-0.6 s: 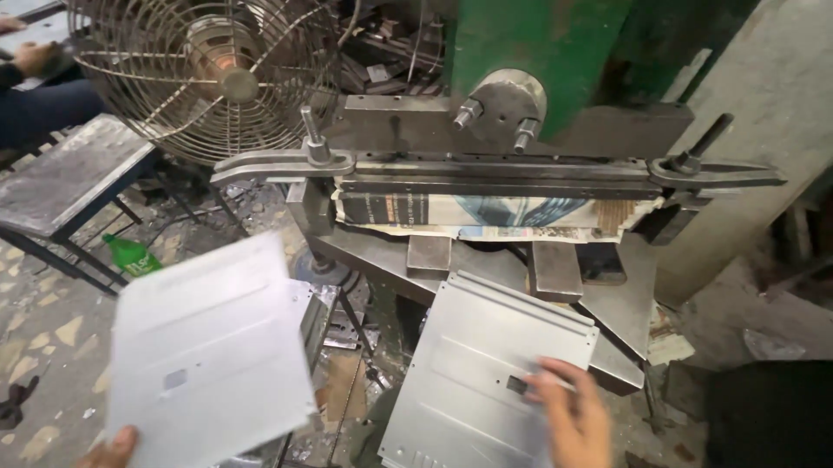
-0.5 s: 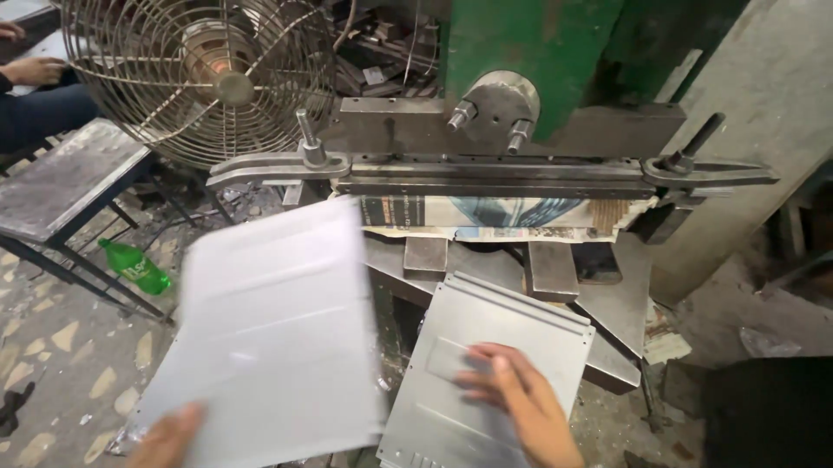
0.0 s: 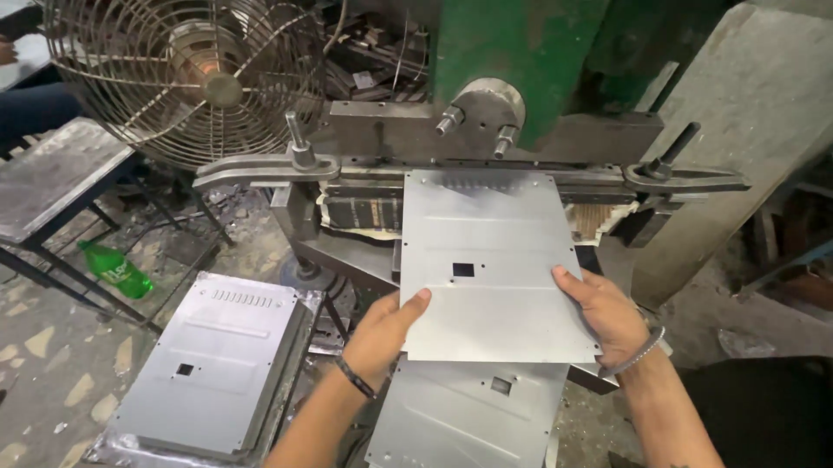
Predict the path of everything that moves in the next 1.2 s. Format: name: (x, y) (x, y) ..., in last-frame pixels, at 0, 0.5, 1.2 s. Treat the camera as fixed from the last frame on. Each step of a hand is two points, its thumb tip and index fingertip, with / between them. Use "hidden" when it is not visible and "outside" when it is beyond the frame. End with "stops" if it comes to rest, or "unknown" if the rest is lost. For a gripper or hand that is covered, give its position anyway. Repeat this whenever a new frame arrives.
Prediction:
left hand: (423, 290)/(438, 300) (418, 253)/(427, 255) (422, 253)/(431, 253)

